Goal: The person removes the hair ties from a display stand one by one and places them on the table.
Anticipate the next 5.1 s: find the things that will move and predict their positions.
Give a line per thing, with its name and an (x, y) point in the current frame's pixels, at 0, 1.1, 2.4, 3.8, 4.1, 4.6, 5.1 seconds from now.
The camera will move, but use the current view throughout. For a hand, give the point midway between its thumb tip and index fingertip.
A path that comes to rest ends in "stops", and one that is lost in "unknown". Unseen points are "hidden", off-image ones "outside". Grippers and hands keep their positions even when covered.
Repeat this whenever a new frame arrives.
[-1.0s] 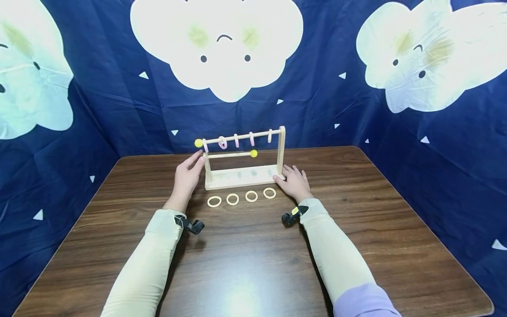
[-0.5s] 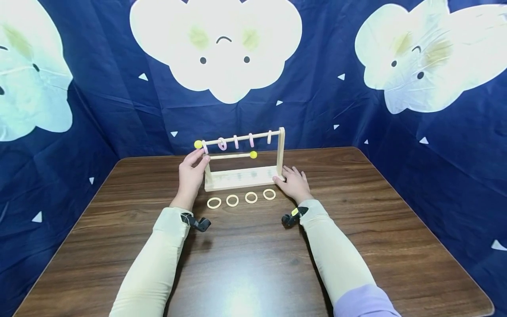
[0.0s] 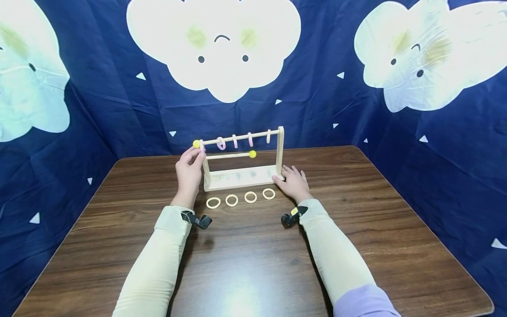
pink hair tie: (202, 146) (190, 144) (204, 178) (212, 215) stops
left hand: (195, 150) (182, 148) (194, 184) (200, 219) (199, 222) (201, 218) (206, 178)

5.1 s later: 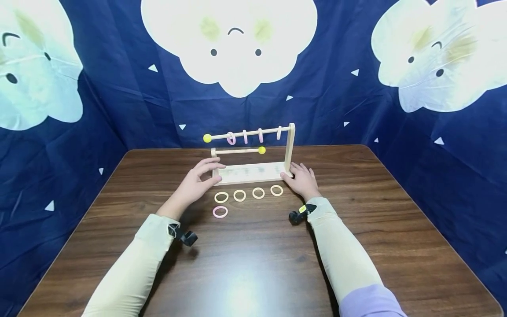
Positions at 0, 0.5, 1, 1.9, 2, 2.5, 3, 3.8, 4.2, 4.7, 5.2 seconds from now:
pink hair tie: (231, 138) (231, 138) (231, 138) (228, 139) (226, 140) (218, 140) (212, 140) (207, 139) (206, 138) (196, 135) (202, 141)
left hand: (216, 173) (224, 150) (225, 143) (221, 143) (220, 143) (211, 142) (205, 142) (195, 140) (194, 139) (190, 137) (193, 145)

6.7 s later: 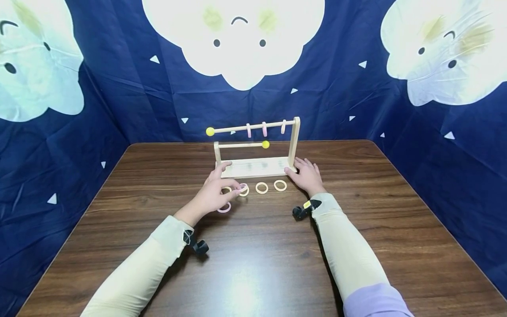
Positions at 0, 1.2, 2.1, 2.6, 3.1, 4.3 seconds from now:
pink hair tie: (242, 188) (245, 206) stops
pink hair tie: (249, 130) (249, 130) (249, 130) (249, 130) (249, 131) (228, 132)
left hand: (233, 192) (236, 213) (235, 152) (243, 137) (245, 136) (221, 133)

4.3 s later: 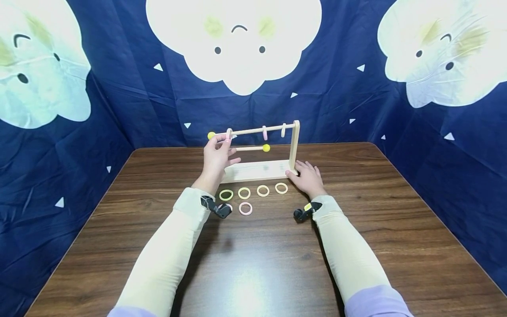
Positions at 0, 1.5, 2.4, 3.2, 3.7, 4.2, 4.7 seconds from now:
pink hair tie: (229, 136) (211, 137) (201, 133) (215, 140) (234, 156) (247, 173) (259, 187)
left hand: (222, 137) (201, 140) (195, 136) (209, 144) (229, 161) (243, 179) (252, 193)

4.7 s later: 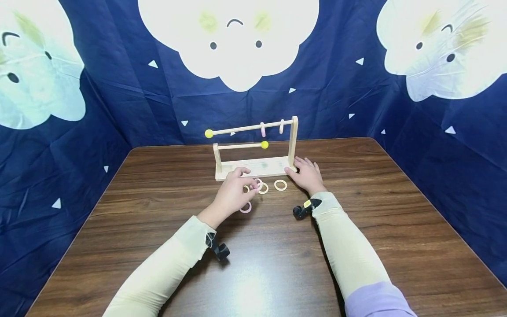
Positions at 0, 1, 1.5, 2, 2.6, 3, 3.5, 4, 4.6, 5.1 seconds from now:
pink hair tie: (257, 185) (264, 203) stops
pink hair tie: (262, 129) (262, 129) (262, 129) (262, 129) (262, 129) (263, 130) (261, 130) (248, 131) (236, 134) (226, 134)
left hand: (251, 191) (257, 210) (258, 211) (258, 180) (254, 140) (258, 135) (256, 135) (244, 135) (230, 137) (221, 137)

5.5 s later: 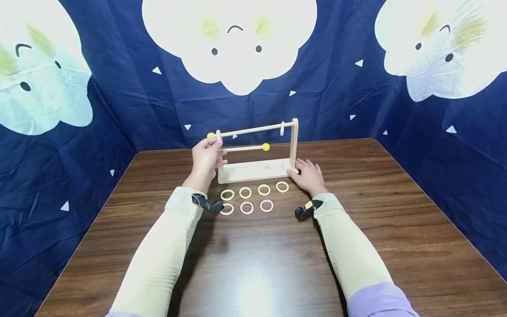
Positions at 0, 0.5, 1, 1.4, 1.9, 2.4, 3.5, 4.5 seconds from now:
pink hair tie: (219, 137) (210, 138) (206, 138) (208, 140) (223, 144) (244, 155) (278, 185) (286, 203)
left hand: (214, 140) (206, 141) (201, 141) (204, 144) (217, 150) (238, 161) (271, 190) (277, 208)

